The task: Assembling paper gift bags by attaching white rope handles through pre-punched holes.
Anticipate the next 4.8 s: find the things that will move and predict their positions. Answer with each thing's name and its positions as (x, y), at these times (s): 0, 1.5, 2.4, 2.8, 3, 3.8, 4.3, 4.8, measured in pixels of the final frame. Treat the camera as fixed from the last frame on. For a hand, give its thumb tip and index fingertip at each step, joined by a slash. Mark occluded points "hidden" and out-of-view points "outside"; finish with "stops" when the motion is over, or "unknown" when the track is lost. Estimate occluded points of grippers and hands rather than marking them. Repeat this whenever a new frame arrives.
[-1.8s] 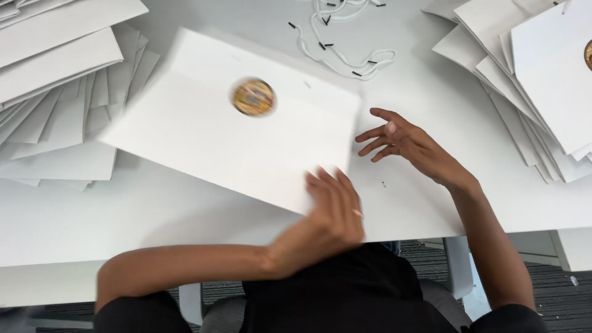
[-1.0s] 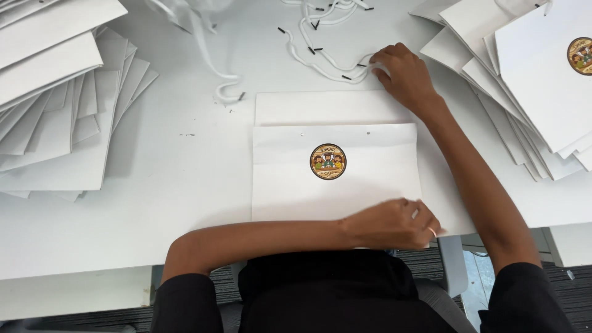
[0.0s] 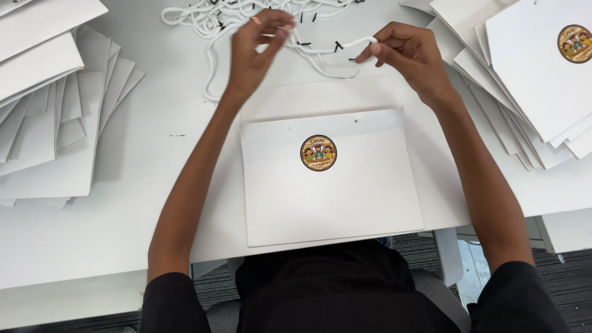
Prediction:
white paper gift bag with round logo: (330, 166) (327, 156) (323, 173) (328, 165) (329, 164) (337, 164) (342, 166) (346, 168)
white rope handle with black tips: (328, 50) (394, 81) (314, 181) (319, 174) (320, 175) (329, 169) (338, 177) (332, 172)
left hand: (287, 28)/(289, 15) (303, 136)/(300, 110) (286, 155)/(280, 138) (295, 138)/(296, 121) (295, 135)/(298, 120) (306, 137)/(307, 125) (309, 147)/(315, 138) (311, 143)/(315, 128)
right hand: (372, 47)/(373, 55) (427, 42)/(429, 36) (298, 144)/(297, 140) (303, 133)/(303, 132) (304, 138)/(303, 136) (310, 131)/(308, 117) (314, 132)/(316, 133) (318, 119)/(322, 122)

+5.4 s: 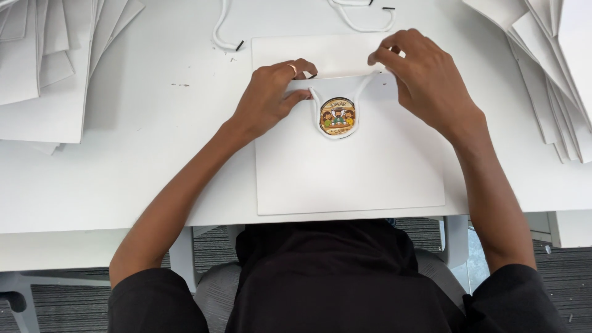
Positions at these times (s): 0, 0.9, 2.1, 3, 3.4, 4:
white paper gift bag with round logo: (348, 134) (342, 136) (337, 143) (338, 147) stops
white rope handle with black tips: (340, 137) hidden (346, 160) (348, 172) (350, 168) (358, 164)
left hand: (313, 96)/(311, 76) (306, 97)/(308, 78) (366, 86)/(364, 81) (379, 109)/(376, 100) (384, 121)/(376, 129) (386, 136)/(374, 133)

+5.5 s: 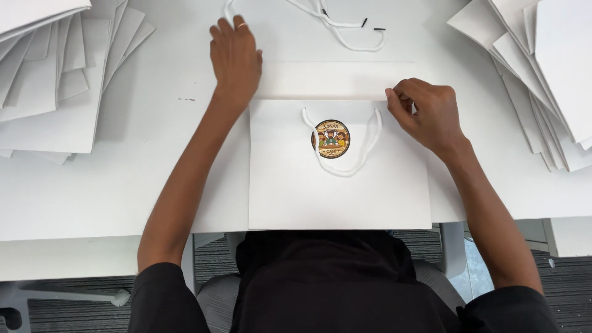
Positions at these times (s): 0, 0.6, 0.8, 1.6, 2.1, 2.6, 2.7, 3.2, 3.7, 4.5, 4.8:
white rope handle with black tips: (228, 9) (231, 12) (244, 12) (369, 65) (366, 85) (356, 97) stops
left hand: (258, 48)/(242, 21) (238, 47)/(220, 33) (253, 37)/(246, 33) (350, 74)/(364, 51) (369, 131)/(372, 111) (379, 154)/(369, 147) stops
right hand: (389, 90)/(398, 103) (372, 108)/(383, 119) (372, 109)/(380, 118) (390, 98)/(390, 90) (415, 80)/(420, 70) (403, 107)/(404, 102) (398, 113)/(397, 106) (394, 123)/(393, 117) (399, 123)/(392, 116) (390, 131)/(388, 122) (389, 129)/(388, 124)

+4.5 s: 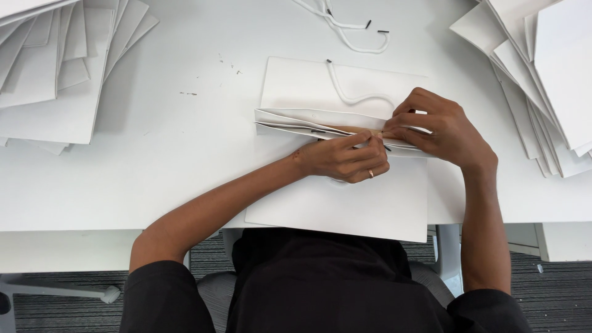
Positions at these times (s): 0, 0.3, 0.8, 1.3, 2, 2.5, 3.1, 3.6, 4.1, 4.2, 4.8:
white rope handle with black tips: (363, 99) (364, 99) (363, 103) (377, 101) (344, 93) (358, 96) (351, 104) (357, 104) hidden hidden hidden
left hand: (381, 153)/(372, 150) (382, 156)/(372, 151) (383, 153)/(372, 151) (383, 151)/(372, 149) (356, 133)/(350, 106) (302, 139)/(306, 118) (312, 141)/(314, 135) (312, 138)/(313, 132) stops
right hand: (391, 136)/(389, 127) (391, 133)/(390, 128) (393, 121)/(383, 122) (405, 102)/(409, 108) (331, 73)/(334, 68) (357, 66)/(349, 59) (338, 111)/(328, 112) (330, 115)/(326, 111) (326, 126)/(324, 120) (327, 123)/(323, 118) (329, 109)/(333, 120)

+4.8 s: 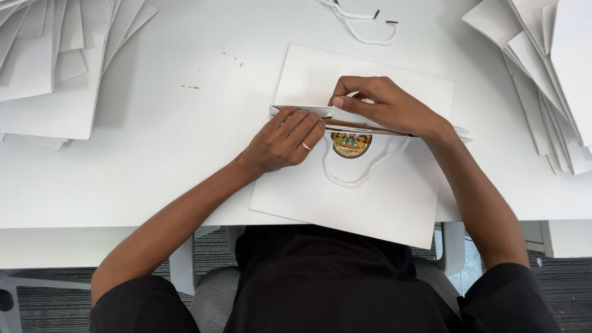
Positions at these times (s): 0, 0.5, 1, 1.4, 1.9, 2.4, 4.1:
white paper gift bag with round logo: (352, 155) (345, 162) (342, 162) (343, 165) (344, 167) (349, 167) outside
white rope handle with black tips: (352, 184) (352, 184) (344, 170) (400, 42) (353, 64) (353, 64) hidden
white rope handle with black tips: hidden (346, 83) (325, 122) (392, 35) (348, 55) (348, 55) hidden
left hand: (316, 128)/(317, 124) (316, 122)/(316, 109) (314, 113)/(301, 104) (323, 132)/(307, 103) (314, 118)/(304, 110) (257, 109)/(237, 126) outside
right hand: (334, 102)/(338, 113) (356, 70)/(362, 91) (321, 150)/(342, 138) (412, 54)/(399, 43) (365, 76)/(375, 36) (426, 130)/(450, 138) outside

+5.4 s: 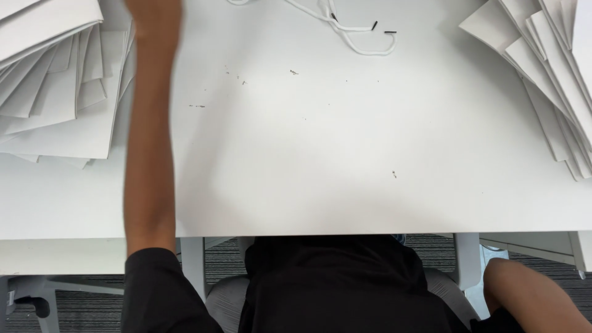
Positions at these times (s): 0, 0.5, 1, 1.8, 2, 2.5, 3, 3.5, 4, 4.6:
white paper gift bag with round logo: hidden hidden hidden (315, 154) (334, 171) (343, 159) stops
white rope handle with black tips: (358, 52) (358, 52) (358, 52) (358, 52) (358, 52) (358, 52) (368, 42) (400, 44) (347, 139) (317, 135)

